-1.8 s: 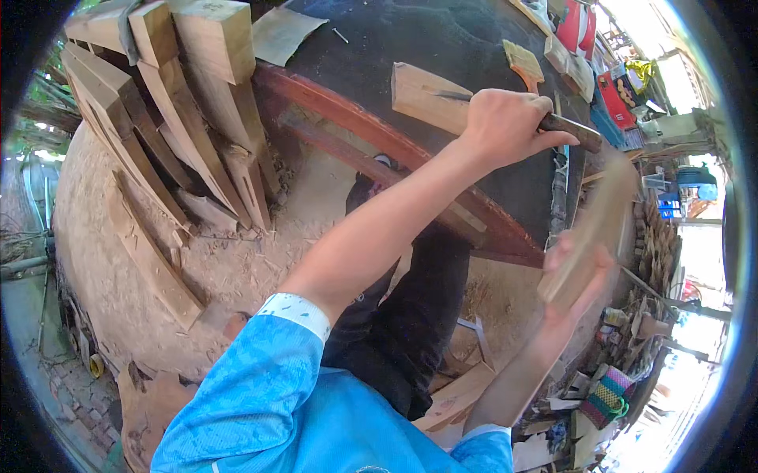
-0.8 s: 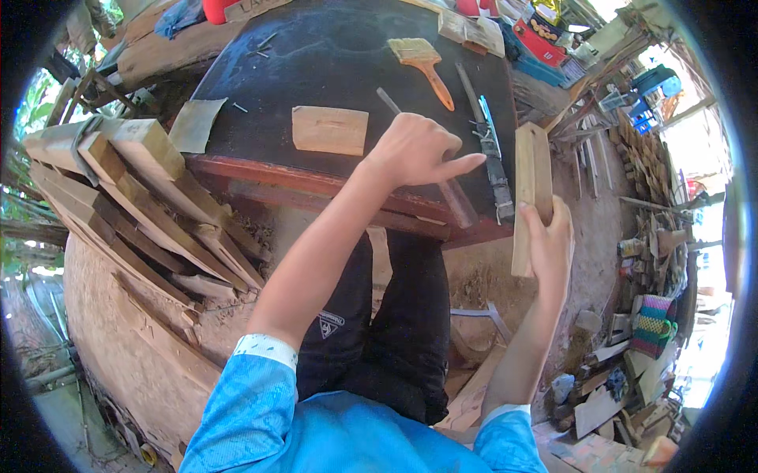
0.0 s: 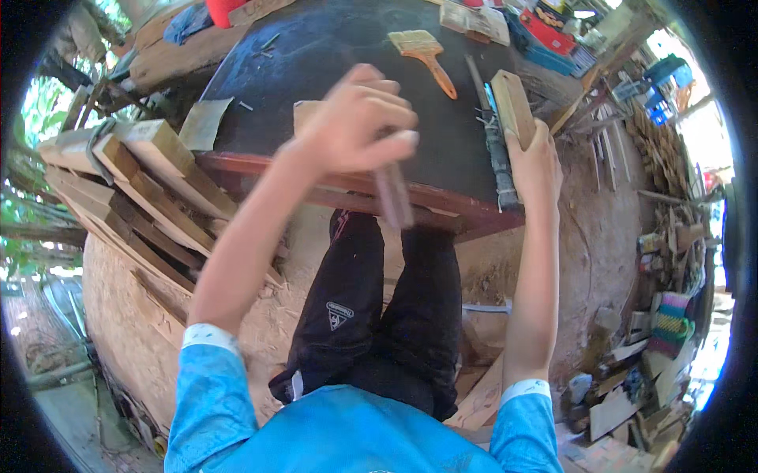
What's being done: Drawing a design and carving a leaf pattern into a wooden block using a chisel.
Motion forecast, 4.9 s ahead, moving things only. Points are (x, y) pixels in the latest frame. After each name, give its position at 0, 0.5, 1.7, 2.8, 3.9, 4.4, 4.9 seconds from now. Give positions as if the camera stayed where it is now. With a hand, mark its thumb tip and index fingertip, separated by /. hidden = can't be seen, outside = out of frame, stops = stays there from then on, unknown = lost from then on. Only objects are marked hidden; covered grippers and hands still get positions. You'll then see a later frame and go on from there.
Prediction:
wooden-handled chisel: (383, 160) (281, 123) (260, 131) stops
small wooden block: (322, 122) (322, 122) (376, 111) (390, 111) stops
small saw with taped handle: (493, 132) (493, 132) (510, 106) (432, 194) (427, 179) (424, 171) (427, 154)
left hand: (406, 143)/(376, 134) (293, 110)/(283, 105) (393, 122)/(368, 83) (408, 119)/(423, 89) stops
right hand: (513, 131)/(539, 121) (483, 143)/(509, 145) (503, 152)/(512, 155) (426, 267)/(448, 207) (432, 249)/(446, 190) (421, 236)/(439, 175) (426, 214)/(439, 156)

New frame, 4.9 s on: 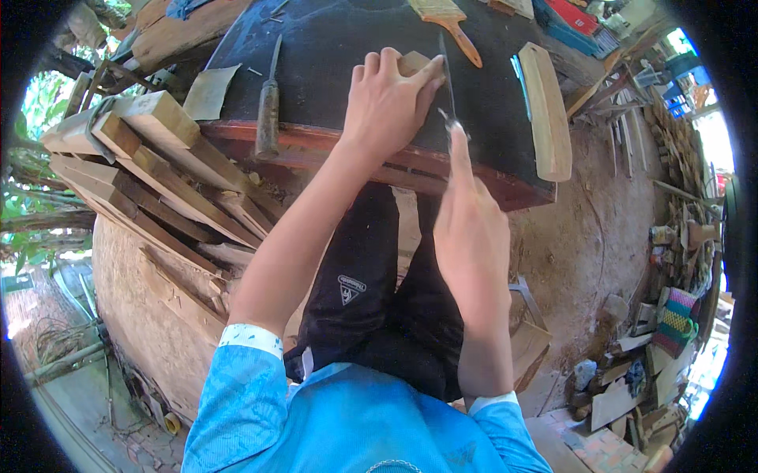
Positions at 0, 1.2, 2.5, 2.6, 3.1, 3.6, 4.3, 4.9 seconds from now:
small saw with taped handle: (452, 123) (444, 81) (453, 122) (444, 109) (452, 118) (450, 126) (441, 79) (442, 83)
right hand: (450, 186)/(466, 125) (440, 130)/(456, 84) (456, 176)/(457, 124) (453, 166)/(454, 116) (458, 176)/(461, 124) (457, 187)/(462, 134) (444, 139)/(453, 84) (450, 144)/(457, 93)

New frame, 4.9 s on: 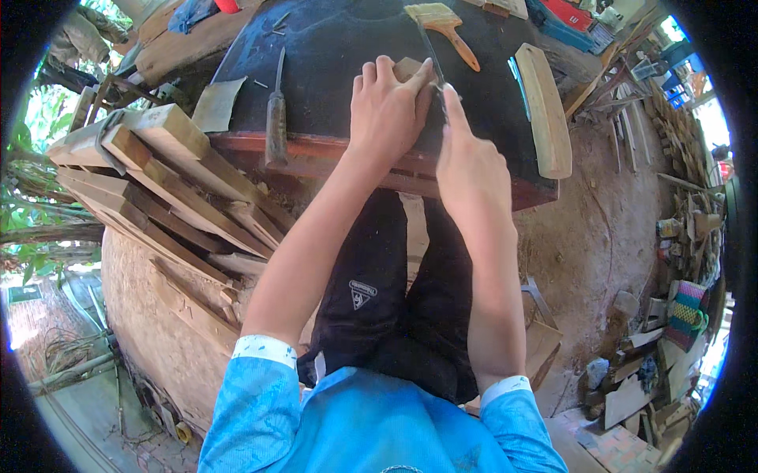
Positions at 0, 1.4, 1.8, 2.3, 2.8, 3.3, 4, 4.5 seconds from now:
small saw with taped handle: (442, 89) (436, 81) (436, 79) (436, 77) (442, 92) (451, 128) (450, 133) (447, 123)
right hand: (452, 148)/(457, 98) (451, 128)/(452, 89) (449, 121)/(452, 84) (444, 124)/(449, 77) (451, 149)/(455, 96) (460, 191)/(463, 136) (453, 184)/(460, 134) (453, 172)/(460, 123)

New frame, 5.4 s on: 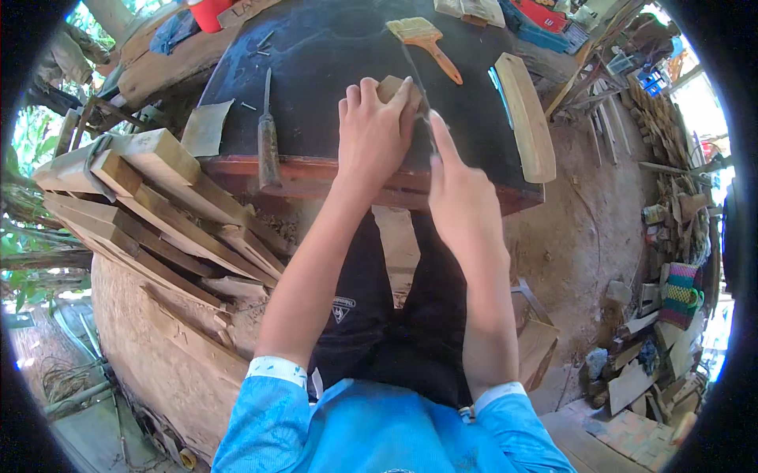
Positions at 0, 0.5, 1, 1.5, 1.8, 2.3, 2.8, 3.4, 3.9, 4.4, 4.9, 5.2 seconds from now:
small wooden block: (391, 96) (390, 97) (393, 98) (398, 101) (397, 101) (397, 102) (398, 100) (398, 103) (378, 109) (356, 203) (356, 225) (341, 231)
small saw with taped handle: (428, 118) (421, 101) (426, 110) (489, 124) (493, 135) (500, 152) stops
orange-handled paintbrush: (426, 43) (426, 43) (426, 43) (426, 43) (426, 40) (470, 61) (467, 64) (464, 75) (450, 114) (437, 106) (366, 90) (352, 54)
left hand: (411, 107)/(410, 80) (411, 105)/(408, 80) (414, 107)/(408, 81) (418, 105)/(399, 77) (419, 105)/(398, 78) (418, 107)/(395, 78) (417, 105)/(395, 78) (417, 106)/(395, 76) (390, 122)/(361, 84) (372, 219)/(333, 168) (373, 243)/(337, 193) (360, 251)/(322, 201)
right hand: (437, 166)/(441, 124) (434, 145)/(435, 102) (441, 151)/(443, 110) (492, 132)/(496, 103) (452, 64)/(466, 51) (503, 30)/(497, 29) (466, 59)/(471, 56) (461, 73)/(470, 73) (464, 96)/(454, 97) (443, 94)/(447, 88) (368, 75)/(370, 71) (336, 62)/(350, 50)

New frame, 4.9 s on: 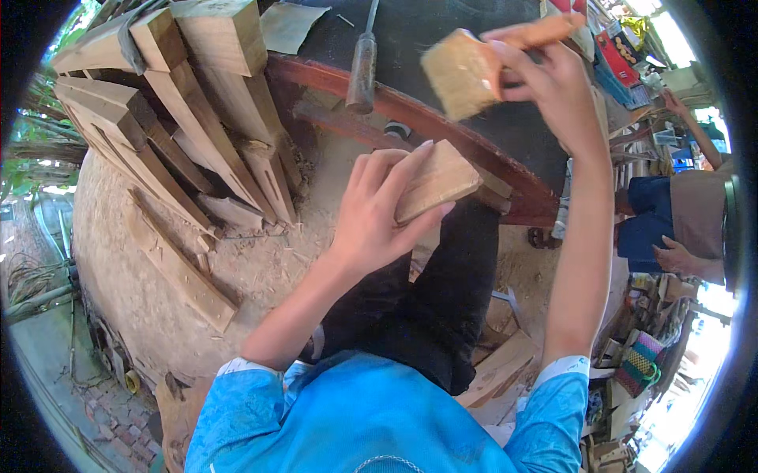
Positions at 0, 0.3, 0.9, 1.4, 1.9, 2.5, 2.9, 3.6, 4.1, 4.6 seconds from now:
wooden-handled chisel: (366, 48) (366, 48) (366, 48) (298, 92) (313, 110) (339, 114) (345, 114) (361, 98) (361, 80) (356, 51)
small wooden block: (434, 182) (414, 183) (367, 137) (338, 189) (348, 213) (370, 219) (374, 220) (379, 202) (369, 181) (344, 135)
orange-handled paintbrush: (491, 59) (479, 20) (451, 20) (390, 26) outside outside outside outside (492, 35) (526, 55)
left hand: (440, 206)/(428, 143) (423, 210)/(406, 144) (373, 125)/(388, 90) (352, 208)/(355, 151) (362, 238)/(361, 178) (382, 242)/(387, 184) (388, 245)/(392, 185) (391, 221)/(396, 166) (377, 194)/(385, 146) (359, 147)/(362, 96)
right hand: (504, 47)/(496, 45) (464, 20)/(475, 16) (464, 9)/(464, 9) (406, 10)/(407, 12) outside outside outside outside (503, 22)/(499, 22) (540, 55)/(533, 50)

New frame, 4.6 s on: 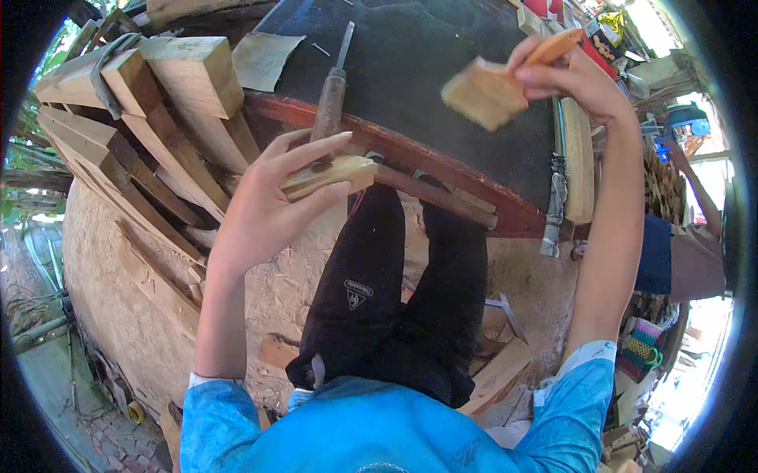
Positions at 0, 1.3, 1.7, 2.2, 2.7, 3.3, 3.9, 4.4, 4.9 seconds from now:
wooden-handled chisel: (334, 85) (318, 83) stops
small wooden block: (328, 179) (418, 81) (421, 82) (425, 84) stops
orange-handled paintbrush: (509, 80) (535, 69) (557, 109) (531, 78) (465, 21) (409, 1) (524, 23) (549, 88) (558, 85)
left hand: (344, 191)/(343, 136) (432, 93)/(425, 63) unknown
right hand: (523, 75)/(515, 69) (535, 79)/(532, 75) (560, 103)/(557, 99) (538, 74)/(536, 70) (480, 13)/(475, 11) outside (524, 26)/(522, 19) (561, 83)/(557, 77) (568, 81)/(562, 80)

